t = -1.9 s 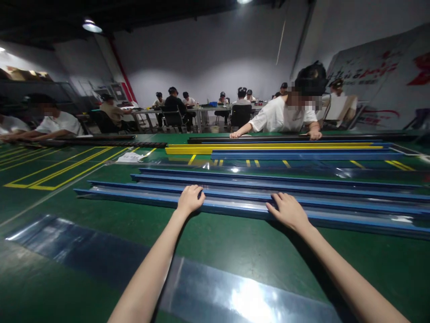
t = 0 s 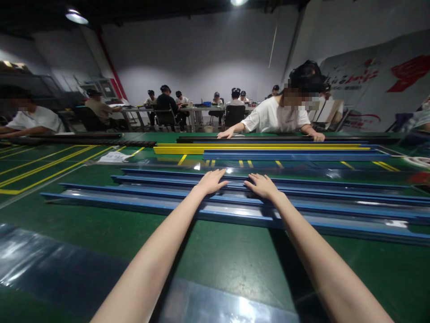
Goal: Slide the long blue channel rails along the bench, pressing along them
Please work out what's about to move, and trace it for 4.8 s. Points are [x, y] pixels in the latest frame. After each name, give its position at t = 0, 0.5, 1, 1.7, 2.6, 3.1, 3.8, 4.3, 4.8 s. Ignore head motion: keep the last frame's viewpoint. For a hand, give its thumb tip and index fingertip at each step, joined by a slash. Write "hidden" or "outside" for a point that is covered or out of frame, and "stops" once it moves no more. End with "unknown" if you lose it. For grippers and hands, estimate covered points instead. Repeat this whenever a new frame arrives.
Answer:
long blue channel rail: [249, 186] [244, 183] [245, 181] [233, 192] [233, 248] [229, 252] [232, 252] [231, 250] [235, 251]
left hand: [228, 182]/[226, 172] [232, 184]/[229, 175] [233, 183]/[227, 173] [224, 192]/[209, 174] [208, 245]/[199, 217] stops
right hand: [245, 183]/[248, 176] [239, 184]/[245, 179] [240, 182]/[249, 179] [234, 193]/[249, 180] [218, 253]/[235, 229] [248, 254]/[252, 222] [256, 252]/[263, 223] stops

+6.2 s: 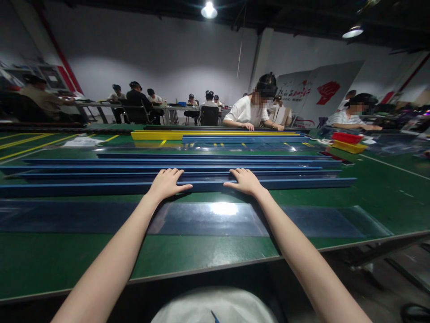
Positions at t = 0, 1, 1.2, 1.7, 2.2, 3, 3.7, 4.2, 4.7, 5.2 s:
long blue channel rail: [210, 184] [209, 183] [210, 184] [210, 183] [200, 185] [190, 183] [184, 184] [170, 186] [168, 186] [154, 184]
left hand: [191, 186]/[183, 172] [191, 186]/[184, 171] [191, 186]/[183, 172] [191, 178]/[187, 172] [215, 174]/[211, 174] [201, 173]/[199, 178] [196, 173]/[195, 175] [211, 179]/[208, 174] [209, 175]/[204, 178] [193, 171]/[191, 176]
right hand: [224, 185]/[229, 172] [224, 185]/[229, 172] [228, 184]/[232, 171] [233, 185]/[240, 174] [214, 187]/[221, 175] [233, 183]/[235, 171] [243, 184]/[248, 172] [219, 188]/[229, 177] [221, 186]/[227, 175] [230, 185]/[234, 172]

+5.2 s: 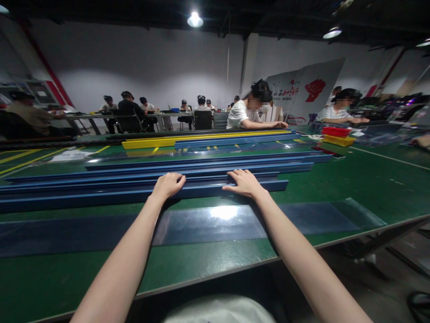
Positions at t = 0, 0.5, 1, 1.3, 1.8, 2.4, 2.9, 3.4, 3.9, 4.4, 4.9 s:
long blue channel rail: [144, 193] [137, 192] [123, 195] [119, 195] [116, 194] [113, 195] [114, 194] [116, 195] [120, 195] stops
left hand: [184, 177]/[183, 182] [180, 177]/[179, 181] [193, 178]/[190, 180] [206, 182]/[204, 179] [209, 183]/[206, 179] [209, 182]/[205, 179] [200, 179]/[197, 181] [190, 176]/[187, 182] [209, 177]/[205, 178] [224, 180]/[218, 179] [218, 181]/[216, 178]
right hand: [222, 188]/[227, 174] [227, 188]/[233, 175] [217, 189]/[225, 178] [212, 190]/[221, 179] [213, 190]/[221, 179] [225, 186]/[229, 175] [227, 189]/[230, 176] stops

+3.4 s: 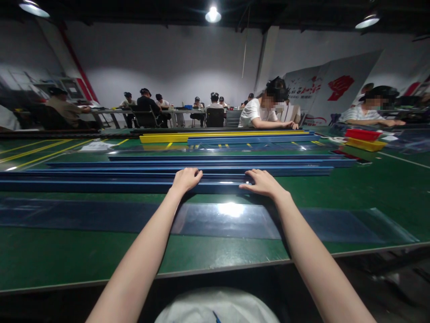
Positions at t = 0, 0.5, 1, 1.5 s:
left hand: [202, 172]/[198, 177] [220, 174]/[216, 175] [235, 178]/[229, 176] [228, 179]/[227, 175]

